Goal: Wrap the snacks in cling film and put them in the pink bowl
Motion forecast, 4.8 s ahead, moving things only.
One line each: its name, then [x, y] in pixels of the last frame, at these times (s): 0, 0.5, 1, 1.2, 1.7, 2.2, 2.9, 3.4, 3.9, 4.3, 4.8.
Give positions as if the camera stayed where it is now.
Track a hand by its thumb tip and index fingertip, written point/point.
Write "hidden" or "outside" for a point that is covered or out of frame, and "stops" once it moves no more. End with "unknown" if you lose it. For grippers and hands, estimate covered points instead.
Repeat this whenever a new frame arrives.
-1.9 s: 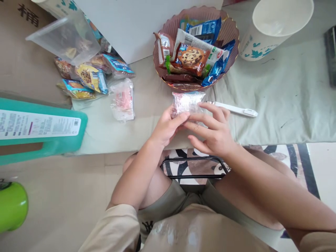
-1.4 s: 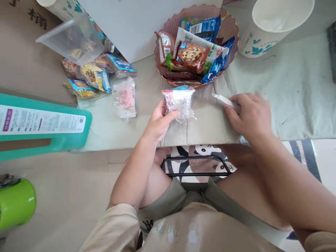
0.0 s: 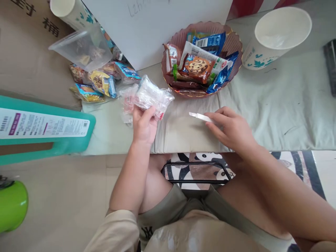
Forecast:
red-and-white and blue snack packets: [152, 98] [183, 117] [192, 127] [192, 118] [199, 114] [202, 115] [195, 117] [197, 120] [197, 120] [195, 121] [194, 122]
clear cling film sheet: [155, 97] [184, 112] [177, 121] [184, 117] [186, 113] [191, 104] [181, 109] [178, 115] [177, 122] [194, 124] [183, 118]
white utility knife: [209, 120] [230, 105] [233, 107] stops
left hand: [156, 104]/[148, 94] [183, 126]/[170, 108] [172, 116]/[169, 111] [165, 113]/[156, 105] [172, 118]/[170, 111] [155, 96]/[156, 103] [176, 115]/[174, 108] [172, 133]/[171, 137] [171, 151]/[164, 157] [184, 129]/[177, 113] [172, 124]/[176, 121]
right hand: [207, 123]/[204, 120] [221, 114]/[216, 109] [208, 125]/[198, 124] [229, 117]/[222, 121] [221, 117]/[217, 115] [250, 88]/[248, 85] [199, 122]/[196, 113] [205, 134]/[211, 136] [210, 137]/[207, 134] [203, 123]/[200, 106] [191, 127]/[190, 109]

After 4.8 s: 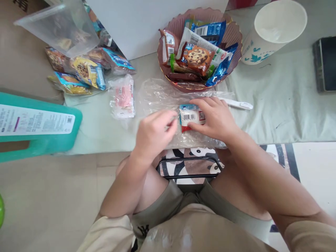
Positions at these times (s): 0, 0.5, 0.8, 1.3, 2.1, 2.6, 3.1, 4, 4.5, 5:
red-and-white and blue snack packets: [192, 118] [193, 120] [193, 120] [203, 122] [187, 14] hidden hidden [182, 28] stops
clear cling film sheet: [181, 112] [189, 114] [189, 114] [189, 114] [189, 114] [189, 114] [189, 114] [189, 114] [200, 124] [197, 117]
left hand: [170, 119]/[174, 115] [170, 124]/[175, 104] [171, 124]/[173, 104] [179, 123]/[173, 104] [184, 125]/[172, 103] [183, 124]/[172, 104] [184, 124]/[173, 103] [184, 129]/[175, 102] [179, 123]/[173, 103] [160, 84]/[145, 75]
right hand: [189, 122]/[188, 103] [189, 126]/[192, 108] [191, 127]/[194, 106] [198, 130]/[203, 116] [191, 29]/[186, 16] unknown

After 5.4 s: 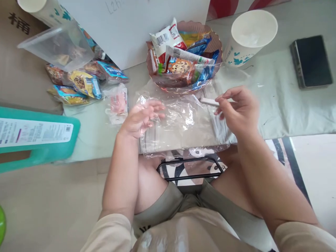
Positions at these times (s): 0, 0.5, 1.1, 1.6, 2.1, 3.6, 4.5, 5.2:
clear cling film sheet: [184, 115] [188, 117] [189, 119] [188, 117] [188, 120] [183, 135] [184, 108] [185, 111]
left hand: [157, 107]/[156, 104] [164, 112]/[160, 108] [150, 102]/[147, 103] [152, 106]/[146, 106] [153, 110]/[145, 112] [160, 130]/[165, 116] [180, 114]/[183, 113] [179, 121]/[179, 113]
right hand: [215, 99]/[221, 100] [216, 99]/[221, 98] [228, 98]/[229, 101] [216, 106]/[223, 100] [216, 105]/[223, 104] [194, 129]/[188, 110] [192, 122]/[193, 118] [198, 108]/[195, 108]

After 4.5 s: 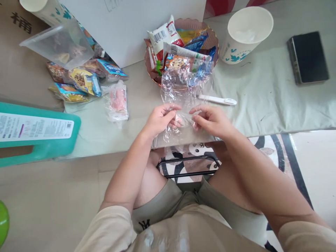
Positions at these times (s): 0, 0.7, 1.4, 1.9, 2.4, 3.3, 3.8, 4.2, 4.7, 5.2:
clear cling film sheet: [182, 105] [183, 107] [186, 104] [190, 115] [186, 118] [186, 109] [184, 117] [183, 115] stops
left hand: [178, 111]/[181, 110] [176, 117]/[177, 110] [176, 111]/[177, 107] [172, 109]/[176, 114] [177, 115]/[174, 110] [173, 105]/[177, 106] [172, 112]/[167, 112] [173, 118]/[170, 112] [174, 116]/[169, 110] [170, 111]/[163, 110]
right hand: [190, 118]/[190, 114] [195, 104]/[192, 104] [190, 116]/[187, 111] [198, 110]/[199, 119] [198, 115]/[193, 123] [189, 113]/[192, 113] [196, 108]/[198, 108] [194, 117]/[200, 103] [198, 105]/[202, 105] [206, 94]/[208, 102]

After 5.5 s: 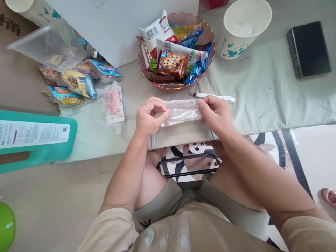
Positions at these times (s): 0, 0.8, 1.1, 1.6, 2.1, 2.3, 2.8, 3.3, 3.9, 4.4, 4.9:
clear cling film sheet: [182, 111] [185, 112] [191, 110] [233, 78] [256, 28] [249, 5] [243, 8] [238, 11] hidden hidden hidden
left hand: [168, 111]/[164, 113] [170, 110]/[163, 111] [178, 113]/[173, 107] [218, 85]/[213, 78] outside outside [233, 24]/[235, 30] [233, 4]/[249, 0] [223, 35]/[234, 33] outside [123, 118]/[97, 107]
right hand: [195, 102]/[202, 112] [206, 94]/[210, 102] [201, 113]/[207, 112] [236, 93]/[242, 93] [270, 60]/[272, 59] [278, 54]/[280, 56] [288, 49]/[286, 53] [286, 53]/[288, 55] [283, 54]/[284, 56] [245, 68]/[245, 62] [213, 102]/[209, 99]

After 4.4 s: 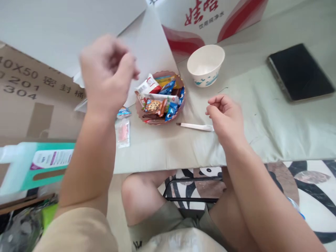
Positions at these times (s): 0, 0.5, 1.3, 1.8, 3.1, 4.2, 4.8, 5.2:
white utility knife: [198, 127] [194, 129] [196, 131] [196, 131] [196, 131] [193, 135] [164, 149] [160, 152]
pink snack packet in cling film: [123, 132] [123, 132] [160, 155] [166, 151] [172, 151] [157, 138] [165, 139] [156, 138]
left hand: [129, 61]/[133, 65] [129, 145]/[113, 138] [159, 172]/[156, 174] [153, 150]/[150, 148] [169, 156]/[166, 154] [148, 143]/[153, 141] [160, 149]/[160, 143] [147, 150]/[150, 146]
right hand: [208, 109]/[207, 105] [196, 132]/[195, 128] [173, 169]/[159, 158] [163, 166]/[162, 164] [166, 155]/[166, 156] [187, 139]/[191, 137] [158, 151]/[166, 149] [154, 156]/[165, 163]

